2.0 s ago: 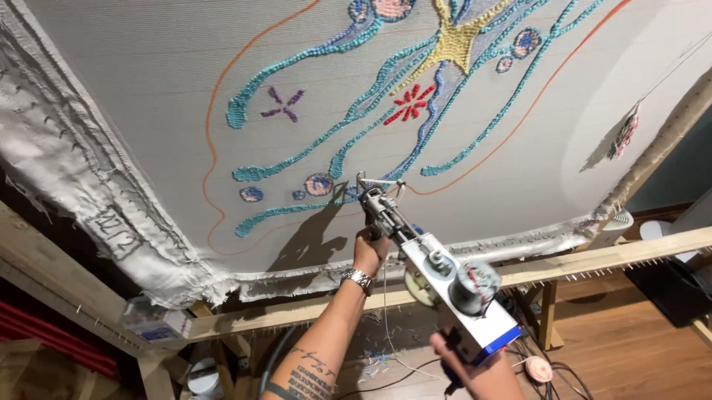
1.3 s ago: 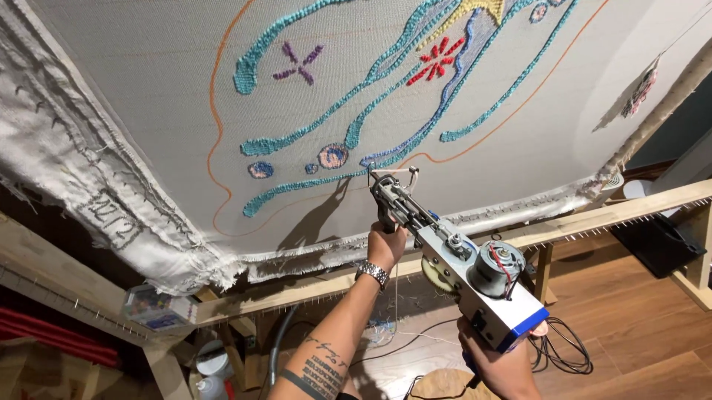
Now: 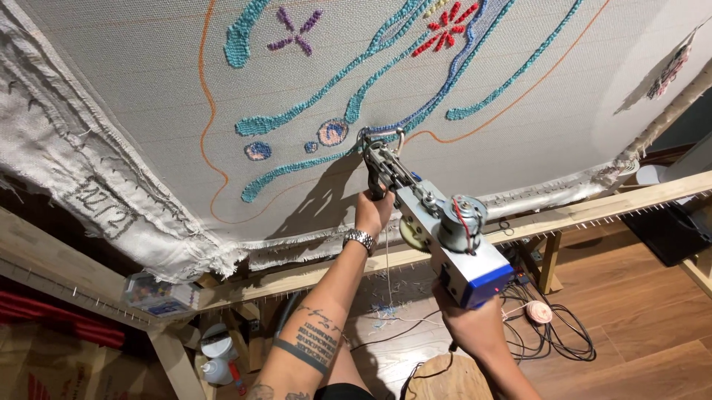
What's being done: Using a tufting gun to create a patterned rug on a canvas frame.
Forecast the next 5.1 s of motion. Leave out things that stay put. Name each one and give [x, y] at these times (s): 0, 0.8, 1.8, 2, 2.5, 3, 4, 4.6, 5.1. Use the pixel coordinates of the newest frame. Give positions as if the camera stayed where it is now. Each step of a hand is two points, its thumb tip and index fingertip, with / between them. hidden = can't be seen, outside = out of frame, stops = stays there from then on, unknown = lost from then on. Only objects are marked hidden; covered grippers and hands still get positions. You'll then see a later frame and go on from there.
silver and blue tufting gun: [441, 226] [419, 207] [457, 214] [472, 225] [497, 235] [505, 239] [497, 241] [492, 232] [481, 223]
left hand: [381, 194]/[378, 194] [381, 177]/[377, 197] [414, 191]/[411, 187] [421, 203]/[417, 201] [443, 215]/[442, 216] [444, 223]/[444, 221] [431, 218]/[425, 217] [434, 219]/[432, 219] [427, 210]/[417, 206]
right hand: [435, 293]/[438, 278] [415, 269]/[418, 255] [458, 284]/[469, 277] [478, 301]/[493, 287] [505, 313]/[510, 298] [519, 314]/[531, 296] [514, 312]/[518, 291] [508, 302]/[513, 290] [493, 290]/[500, 289]

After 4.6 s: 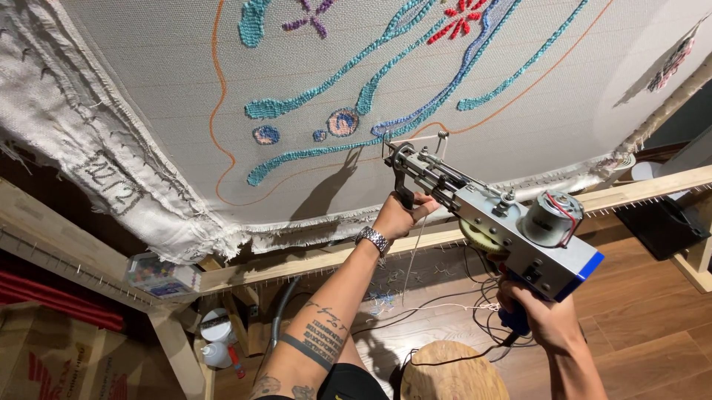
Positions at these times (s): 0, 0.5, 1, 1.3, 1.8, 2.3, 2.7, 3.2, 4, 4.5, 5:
silver and blue tufting gun: [495, 218] [484, 209] [481, 203] [467, 193] [440, 187] [450, 185] [456, 179] [488, 194] [535, 213] [542, 219] [535, 218]
left hand: [436, 204]/[434, 205] [430, 196]/[419, 192] [428, 193]/[418, 193] [418, 180]/[412, 177] [402, 169]/[398, 162] [404, 165]/[395, 154] [408, 159]/[405, 159] [431, 187]/[433, 184] [463, 188]/[464, 194] [379, 129]/[387, 135] [418, 201]/[430, 187]
right hand: [509, 287]/[514, 276] [495, 275]/[501, 274] [487, 272]/[497, 272] [467, 267]/[473, 266] [437, 251]/[441, 252] [445, 244]/[452, 243] [450, 241]/[455, 239] [492, 265]/[498, 262] [531, 292]/[537, 294] [542, 295]/[543, 283] [539, 296]/[533, 274]

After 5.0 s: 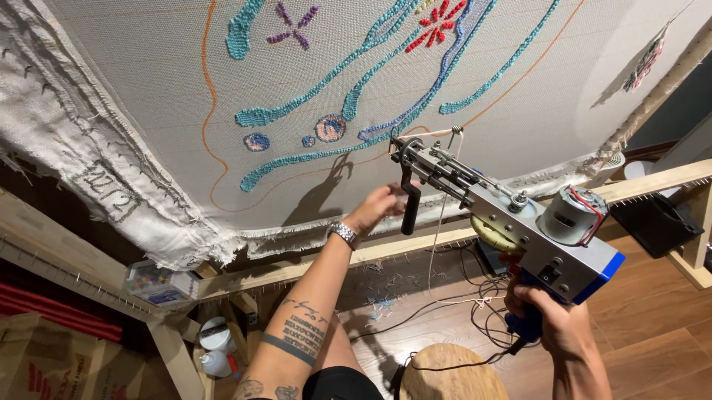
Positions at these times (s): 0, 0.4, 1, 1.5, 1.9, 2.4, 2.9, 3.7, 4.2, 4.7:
silver and blue tufting gun: [512, 214] [503, 218] [502, 217] [513, 220] [525, 218] [528, 219] [523, 215] [510, 210] [499, 202] [485, 197]
left hand: [403, 202]/[415, 189] [442, 207]/[440, 207] [435, 205]/[442, 212] [442, 215]/[442, 216] [441, 222]/[444, 226] [448, 216]/[452, 214] [442, 211]/[449, 211] [423, 225]/[432, 224] [435, 210]/[434, 203] [429, 201]/[426, 195]
right hand: [517, 288]/[511, 268] [519, 291]/[515, 278] [523, 285]/[519, 269] [530, 288]/[534, 285] [545, 287]/[550, 284] [547, 289]/[553, 289] [544, 285]/[538, 280] [533, 281]/[522, 268] [517, 275]/[517, 270] [498, 268]/[503, 267]

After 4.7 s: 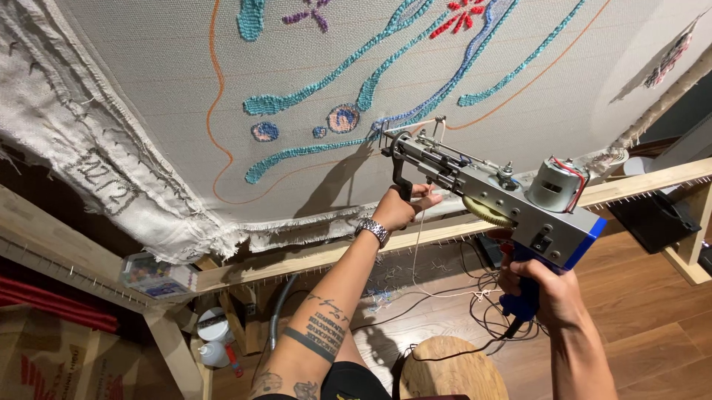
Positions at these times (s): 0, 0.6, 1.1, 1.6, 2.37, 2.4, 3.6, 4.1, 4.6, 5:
silver and blue tufting gun: [500, 193] [486, 184] [498, 190] [504, 189] [486, 181] [483, 180] [439, 183] [441, 179] [474, 174] [492, 187]
left hand: [440, 198]/[436, 191] [435, 187]/[426, 182] [436, 189]/[428, 177] [437, 194]/[430, 180] [430, 184]/[417, 169] [428, 182]/[416, 168] [376, 161]/[387, 162] [374, 158]/[387, 161] [425, 165]/[423, 162] [437, 181]/[437, 179]
right hand: [514, 267]/[519, 267] [487, 255]/[498, 254] [514, 260]/[518, 253] [522, 259]/[522, 256] [484, 249]/[494, 249] [482, 250]/[491, 250] [438, 246]/[445, 236] [443, 243]/[453, 241] [483, 243]/[490, 245] [515, 267]/[522, 275]

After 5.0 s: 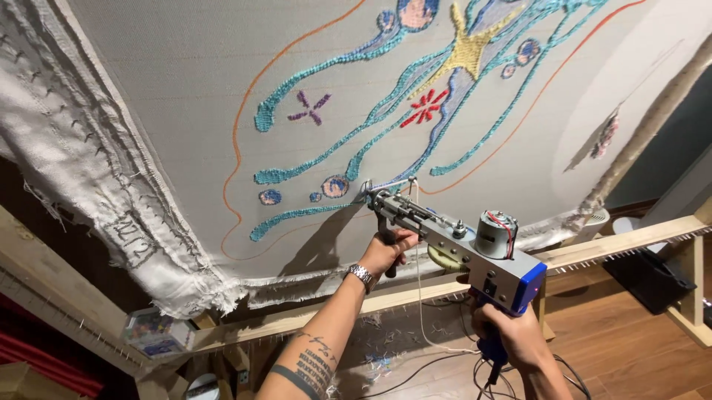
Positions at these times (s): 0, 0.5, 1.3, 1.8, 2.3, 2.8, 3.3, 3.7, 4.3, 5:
silver and blue tufting gun: [458, 243] [473, 267] [501, 254] [544, 259] [545, 261] [526, 260] [520, 248] [516, 238] [515, 235] [518, 231]
left hand: [416, 238]/[418, 237] [427, 255]/[419, 256] [405, 253]/[400, 234] [316, 374]/[290, 357] [323, 387]/[329, 374] [423, 263]/[419, 241] [442, 243]/[451, 242] [440, 234]/[450, 239] [437, 233]/[449, 236] [432, 249]/[443, 248]
right hand: [479, 309]/[485, 317] [499, 337]/[501, 327] [527, 328]/[523, 319] [553, 338]/[566, 344] [559, 342]/[557, 343] [549, 336]/[553, 338] [550, 319]/[539, 311] [546, 306]/[524, 289] [543, 296]/[524, 283] [549, 293]/[540, 290]

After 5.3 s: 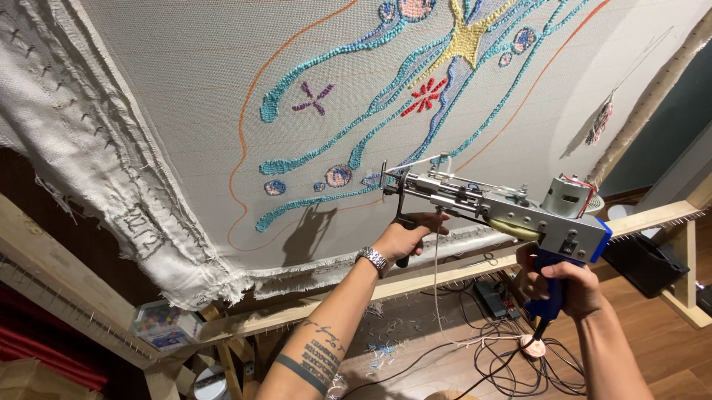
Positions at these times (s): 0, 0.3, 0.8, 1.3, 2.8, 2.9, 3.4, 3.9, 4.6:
silver and blue tufting gun: [515, 212] [518, 211] [520, 215] [510, 220] [472, 227] [471, 227] [440, 219] [423, 224] [418, 220]
left hand: [434, 223]/[449, 219] [437, 226]/[450, 227] [432, 233]/[449, 234] [422, 243]/[439, 240] [420, 232]/[415, 229] [418, 231]/[414, 228] [398, 221]/[396, 228] [371, 209]/[348, 210] [369, 202]/[354, 209]
right hand: [546, 273]/[533, 262] [551, 273]/[542, 268] [554, 277]/[531, 269] [544, 280]/[520, 270] [492, 284]/[496, 287] [489, 283]/[492, 286] [450, 275]/[452, 279] [424, 279]/[428, 281] [421, 274]/[424, 269]

